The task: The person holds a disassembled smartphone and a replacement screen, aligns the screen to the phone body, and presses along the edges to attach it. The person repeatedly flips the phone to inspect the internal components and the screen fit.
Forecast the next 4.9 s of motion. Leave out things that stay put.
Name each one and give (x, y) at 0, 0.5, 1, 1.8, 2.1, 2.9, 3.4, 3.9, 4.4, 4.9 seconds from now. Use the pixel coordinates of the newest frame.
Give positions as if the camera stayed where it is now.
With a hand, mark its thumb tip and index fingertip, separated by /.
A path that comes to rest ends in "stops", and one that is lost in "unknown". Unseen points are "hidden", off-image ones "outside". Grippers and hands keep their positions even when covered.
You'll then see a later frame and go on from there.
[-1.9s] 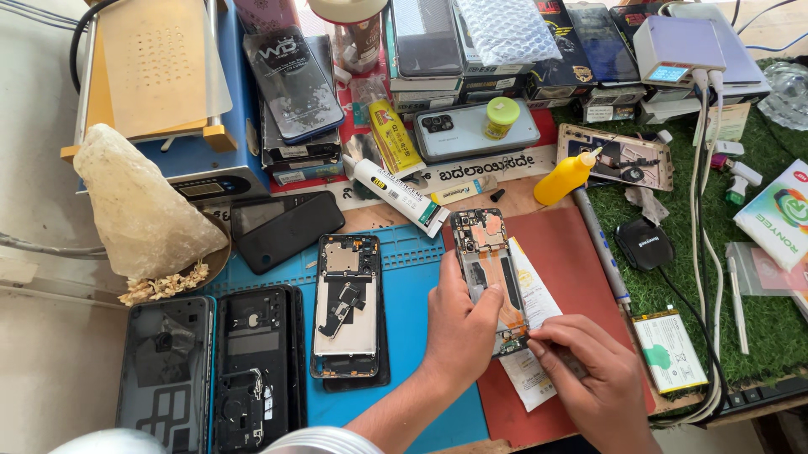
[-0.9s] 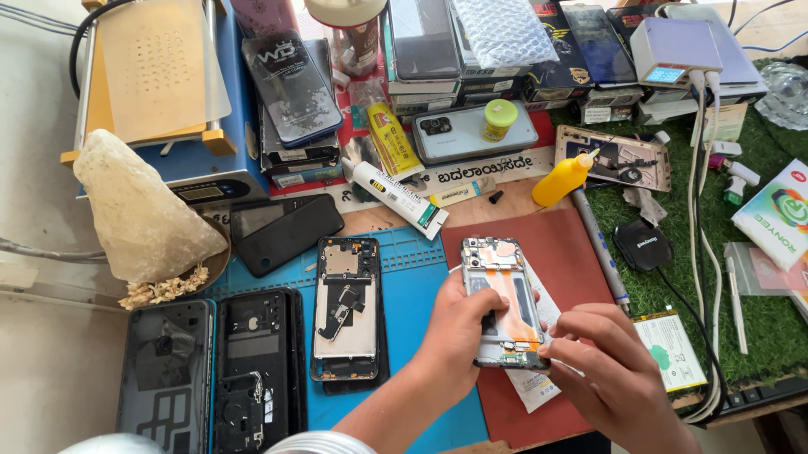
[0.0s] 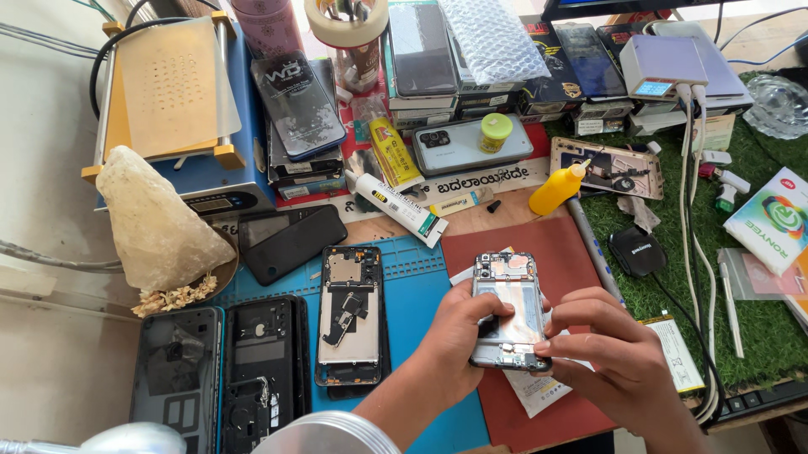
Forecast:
disassembled smartphone frame with orange flex cable: (509, 311) (511, 315) (514, 319) (495, 285) (493, 282) (488, 279) (487, 278) (492, 280) stops
left hand: (508, 308)/(523, 281) (511, 313)/(520, 288) (512, 315)/(517, 294) (498, 292)/(479, 238) (498, 293)/(479, 238) (499, 279)/(483, 243) (495, 275)/(483, 244) (502, 283)/(489, 247) stops
right hand: (545, 370)/(543, 346) (546, 375)/(543, 351) (544, 379)/(545, 351) (556, 356)/(550, 330) (543, 358)/(541, 334) (546, 359)/(540, 334) (547, 357)/(541, 334) (542, 363)/(538, 336) (544, 362)/(540, 339) (542, 362)/(543, 343)

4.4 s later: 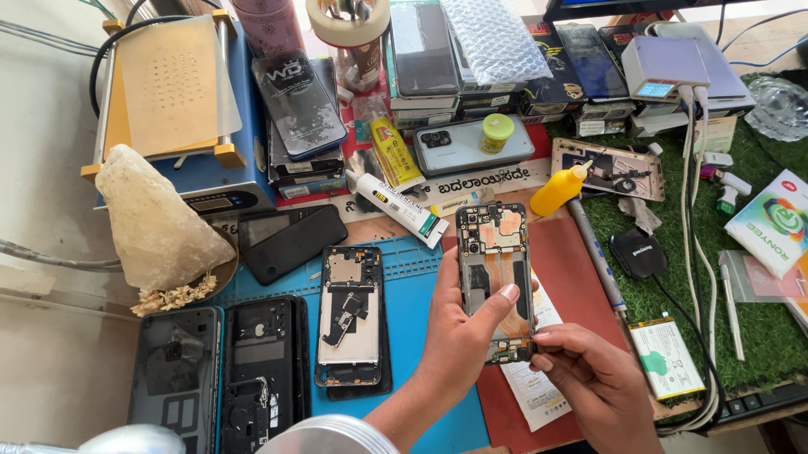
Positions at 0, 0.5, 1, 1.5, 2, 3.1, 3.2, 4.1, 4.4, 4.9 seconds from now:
disassembled smartphone frame with orange flex cable: (496, 281) (494, 282) (494, 278) (497, 279) (520, 286) (537, 297) (525, 292) (485, 276) (488, 277) (499, 280)
left hand: (511, 289)/(494, 249) (509, 286)/(493, 250) (515, 284)/(492, 255) (518, 287)/(495, 259) (537, 302)/(515, 256) (553, 321)/(534, 264) (538, 307)/(519, 261) (495, 279)/(475, 245) (496, 282)/(477, 249) (504, 290)/(487, 253)
right hand: (545, 362)/(541, 340) (543, 362)/(544, 343) (528, 357)/(531, 338) (529, 355)/(534, 339) (540, 362)/(550, 350) (541, 377)/(534, 301) (537, 372)/(530, 302) (526, 347)/(529, 331) (525, 348)/(526, 335) (537, 350)/(531, 332)

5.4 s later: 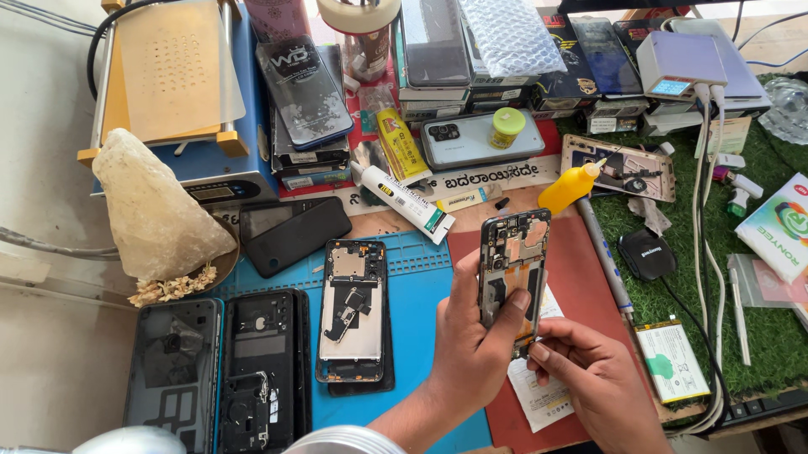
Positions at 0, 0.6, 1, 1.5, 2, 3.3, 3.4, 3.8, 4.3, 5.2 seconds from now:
left hand: (519, 294)/(505, 255) (527, 298)/(513, 256) (528, 301)/(514, 258) (524, 297)/(508, 259) (525, 296)/(509, 254) (525, 296)/(516, 251) (524, 294)/(513, 249) (513, 289)/(501, 249) (508, 277)/(504, 251) (499, 267)/(507, 253)
right hand: (543, 352)/(532, 332) (542, 357)/(531, 340) (544, 354)/(529, 340) (545, 359)/(533, 340) (543, 358)/(532, 341) (539, 357)/(525, 340) (538, 357)/(525, 340) (541, 358)/(528, 332) (538, 371)/(543, 338) (541, 373)/(562, 338)

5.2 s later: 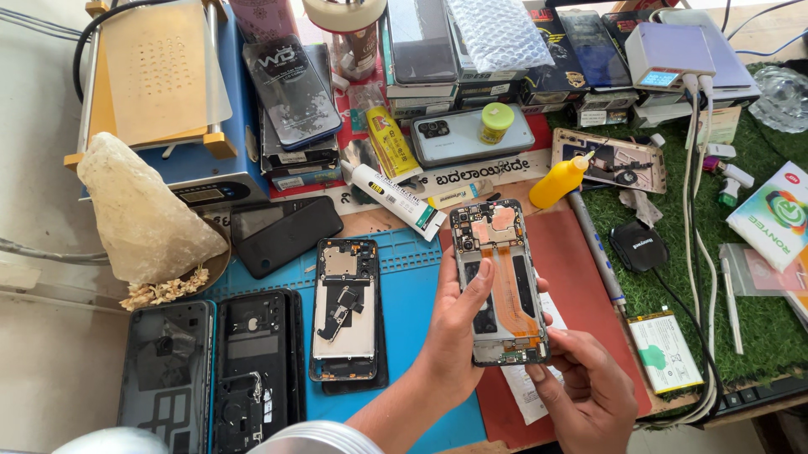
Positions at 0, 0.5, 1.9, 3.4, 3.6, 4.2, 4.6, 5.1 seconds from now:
disassembled smartphone frame with orange flex cable: (499, 282) (498, 283) (496, 279) (522, 289) stops
left hand: (486, 260)/(495, 246) (486, 261)/(499, 247) (507, 285)/(490, 246) (524, 307)/(512, 257) (524, 306)/(513, 257) (520, 299)/(505, 252) (523, 304)/(514, 256) (524, 305)/(513, 256)
right hand: (533, 366)/(553, 330) (535, 365)/(555, 332) (537, 355)/(540, 340) (539, 359)/(563, 348) stops

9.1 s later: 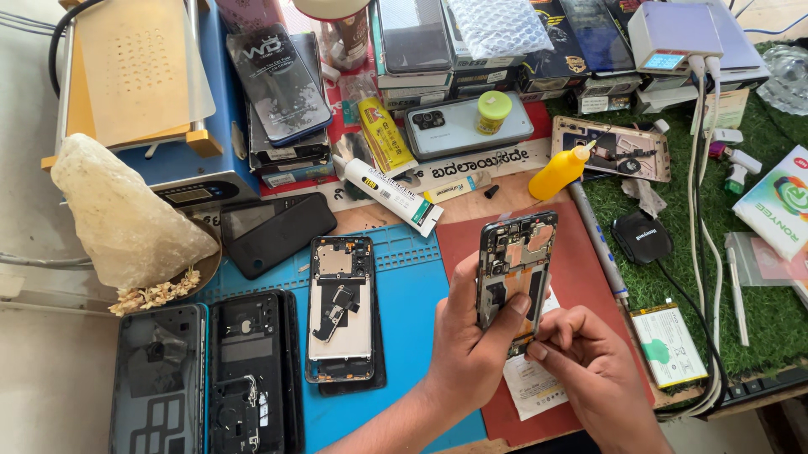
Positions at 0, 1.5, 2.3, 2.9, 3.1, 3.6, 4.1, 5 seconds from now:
disassembled smartphone frame with orange flex cable: (515, 281) (498, 278) (521, 268) (510, 311) (482, 333) (508, 356) (508, 365) (521, 380)
left hand: (521, 299)/(507, 254) (511, 291)/(493, 248) (479, 283)/(479, 233) (450, 248)/(507, 270) (512, 302)/(499, 302) (546, 330)/(524, 330) (523, 314)/(507, 341) (542, 334)/(534, 341)
right hand: (542, 351)/(565, 347) (548, 354)/(568, 348) (598, 281)/(596, 254) (555, 242)/(538, 222) (532, 275)/(515, 255) (551, 325)/(540, 292) (572, 360)/(523, 295) (598, 437)/(529, 312)

